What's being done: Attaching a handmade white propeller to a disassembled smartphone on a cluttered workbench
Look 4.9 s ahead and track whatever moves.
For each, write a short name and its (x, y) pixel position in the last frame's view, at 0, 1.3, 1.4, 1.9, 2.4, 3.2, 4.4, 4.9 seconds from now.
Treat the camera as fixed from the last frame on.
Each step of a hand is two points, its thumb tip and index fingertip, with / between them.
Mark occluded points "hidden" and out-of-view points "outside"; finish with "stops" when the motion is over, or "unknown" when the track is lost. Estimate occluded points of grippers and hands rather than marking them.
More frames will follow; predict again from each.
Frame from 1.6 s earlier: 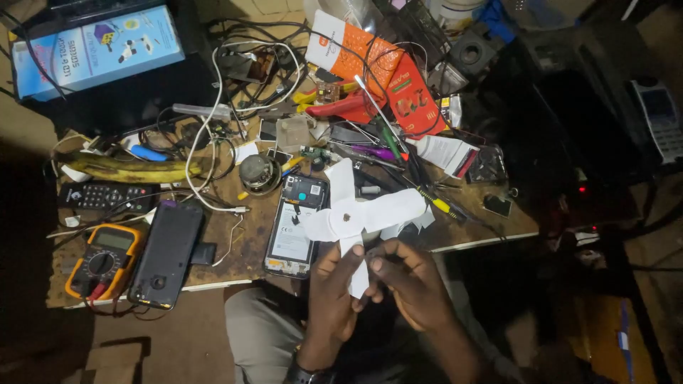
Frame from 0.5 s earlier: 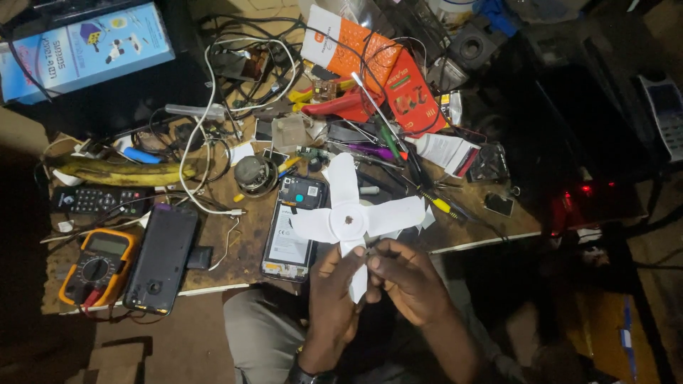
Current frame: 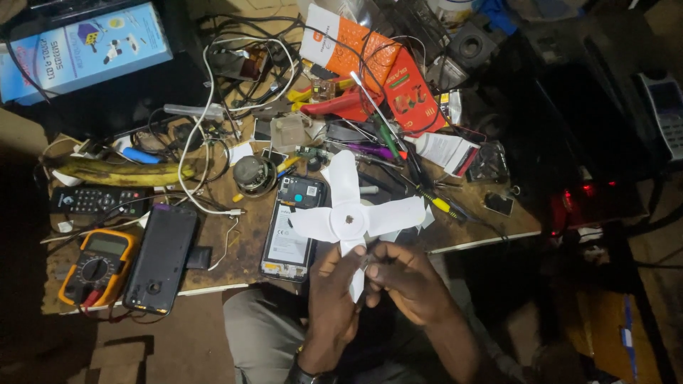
small razor blade: (367, 259) (367, 263) (367, 265) (362, 268) (375, 274) (394, 262) (362, 271) (363, 270)
left hand: (362, 247)/(372, 242) (361, 241)/(371, 238) (363, 241)/(371, 236) (359, 240)/(369, 234) (362, 241)/(368, 231) (356, 240)/(362, 231) (339, 237)/(366, 246) (345, 235)/(361, 245)
right hand: (369, 270)/(367, 271) (368, 272)/(369, 273) (370, 273)/(370, 276) (364, 275)/(364, 280) (384, 280)/(381, 284) (397, 268)/(394, 272) (368, 274)/(364, 275) (367, 274)/(367, 280)

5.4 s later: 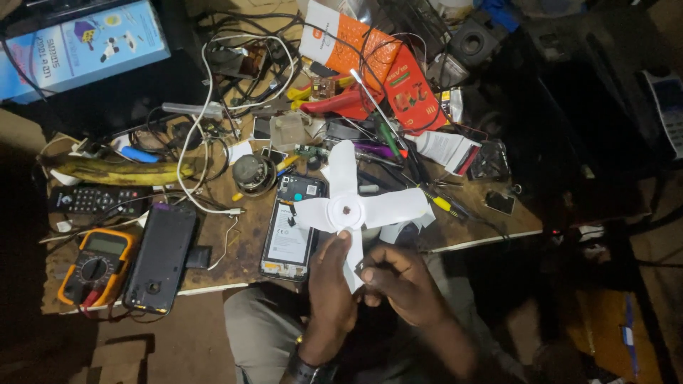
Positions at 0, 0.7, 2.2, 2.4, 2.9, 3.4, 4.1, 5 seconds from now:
white four-blade propeller: (347, 210) (352, 209) (339, 206) (338, 206) (336, 204) (335, 204) (335, 200) (342, 205)
small razor blade: (361, 268) (363, 270) (378, 273) (375, 285) (412, 216) hidden hidden (397, 191)
left hand: (344, 235)/(357, 251) (349, 232)/(365, 239) (345, 228)/(365, 218) (346, 229)/(364, 222) (344, 229)/(363, 238) (365, 230)/(375, 230) (357, 245)/(362, 245) (383, 162)/(390, 158)
right hand: (365, 272)/(366, 277) (368, 274)/(370, 279) (382, 276)/(379, 276) (374, 290)/(382, 289) (415, 222)/(417, 223) (437, 233)/(439, 229) (412, 233)/(412, 230) (401, 187)/(404, 184)

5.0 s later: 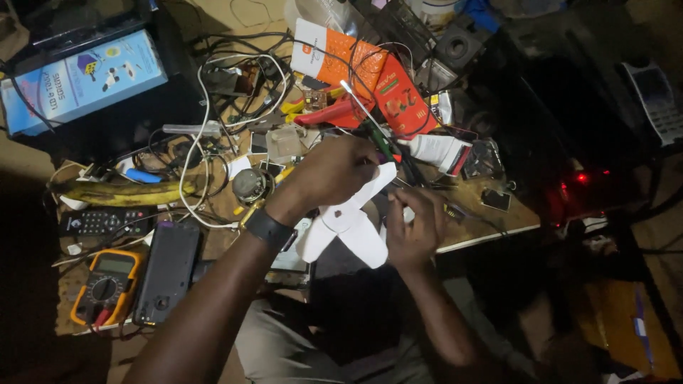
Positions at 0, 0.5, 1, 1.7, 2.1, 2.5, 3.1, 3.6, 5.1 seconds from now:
white four-blade propeller: (338, 213) (336, 216) (337, 218) (340, 226) (341, 226) (341, 227) (337, 227) (334, 228) (330, 228)
small razor blade: (391, 196) (378, 183) (377, 180) (377, 178) (378, 172) (375, 166) (373, 166) (377, 165) (406, 255)
left hand: (375, 169)/(382, 165) (373, 176)/(372, 168) (372, 176)/(375, 175) (366, 181)/(370, 185) (366, 182)/(365, 188) (364, 183)/(366, 188) (364, 189)/(367, 195) (373, 192)/(376, 194) (368, 247)/(379, 256)
right hand: (394, 192)/(396, 189) (385, 179)/(386, 179) (382, 184)/(381, 176) (380, 184)/(379, 173) (376, 177)/(378, 169) (374, 174)/(372, 167) (374, 169)/(372, 167) (382, 164)/(380, 148) (407, 262)/(387, 258)

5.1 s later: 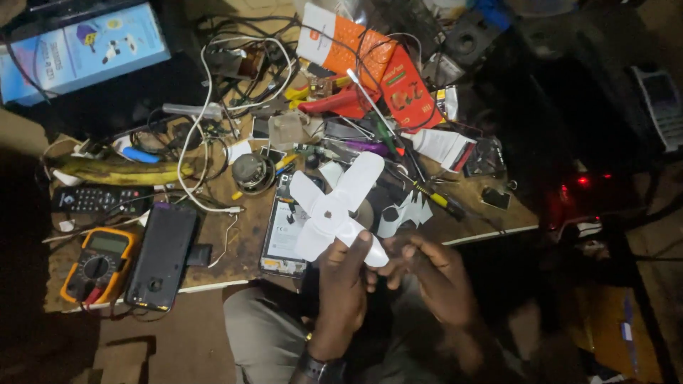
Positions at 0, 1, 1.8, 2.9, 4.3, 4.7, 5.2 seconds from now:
white four-blade propeller: (328, 214) (332, 217) (330, 214) (334, 217) (338, 212) stops
small razor blade: (403, 244) (375, 258) (371, 257) (374, 260) (374, 279) (378, 269) (376, 266)
left hand: (365, 234)/(376, 245) (363, 244)/(372, 260) (361, 245)/(367, 257) (364, 247)/(369, 268) (364, 245)/(365, 270) (367, 244)/(376, 260) (369, 244)/(371, 264)
right hand: (405, 251)/(384, 247) (377, 263)/(375, 261) (372, 263)/(375, 266) (376, 266)/(372, 270) (375, 282)/(372, 284) (378, 272)/(375, 277) (378, 271)/(374, 276)

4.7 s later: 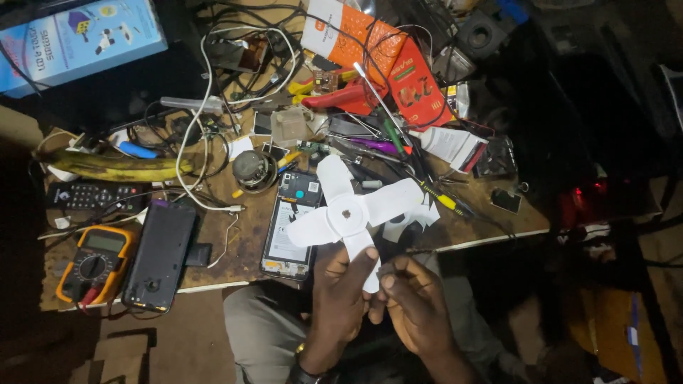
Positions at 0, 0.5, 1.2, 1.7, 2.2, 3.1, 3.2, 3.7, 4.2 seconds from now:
white four-blade propeller: (346, 214) (349, 213) (348, 212) (343, 210) (345, 212) (346, 212) (342, 210) (332, 212) (333, 208)
small razor blade: (384, 273) (382, 270) (379, 277) (382, 270) (383, 267) (373, 288) (387, 278) (411, 250) (392, 260)
left hand: (374, 249)/(383, 265) (376, 249)/(378, 270) (374, 247)/(377, 269) (373, 244)/(380, 258) (374, 247)/(382, 265) (372, 245)/(375, 266) (368, 242)/(370, 270) (345, 236)/(369, 266) (368, 229)/(380, 262)
right hand: (384, 277)/(381, 282) (385, 276)/(380, 281) (380, 283)/(377, 287) (385, 275)/(380, 279) (384, 275)/(382, 274) (374, 290)/(380, 295) (390, 282)/(383, 279) (417, 261)/(418, 253) (402, 267)/(398, 261)

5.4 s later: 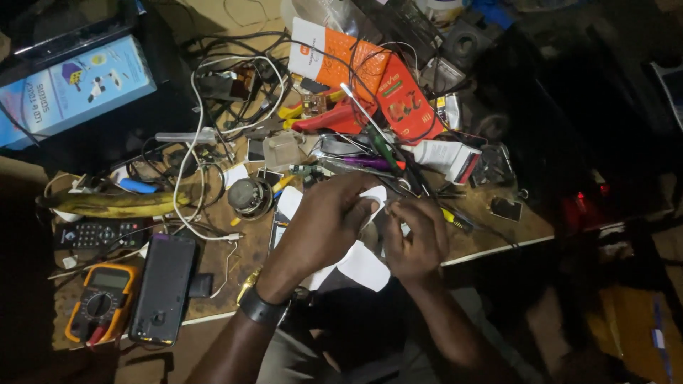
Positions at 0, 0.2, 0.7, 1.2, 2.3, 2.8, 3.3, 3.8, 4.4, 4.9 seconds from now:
small razor blade: (387, 209) (384, 210) (380, 208) (377, 209) (373, 204) (376, 201) (375, 193) (399, 196) hidden hidden
left hand: (374, 204)/(388, 182) (371, 199)/(380, 183) (370, 197)/(368, 184) (368, 196)/(363, 190) (366, 196)/(363, 193) (365, 199)/(362, 196) (365, 200)/(363, 198) (365, 214)/(384, 200) (406, 313)/(404, 331) (368, 267)/(376, 276)
right hand: (391, 205)/(391, 202) (391, 204)/(390, 204) (384, 205)/(386, 202) (383, 209)/(386, 201) (377, 201)/(376, 198) (381, 212)/(384, 196) (378, 202)/(377, 190) (406, 200)/(404, 199) (411, 233)/(407, 231) (402, 284)/(399, 282)

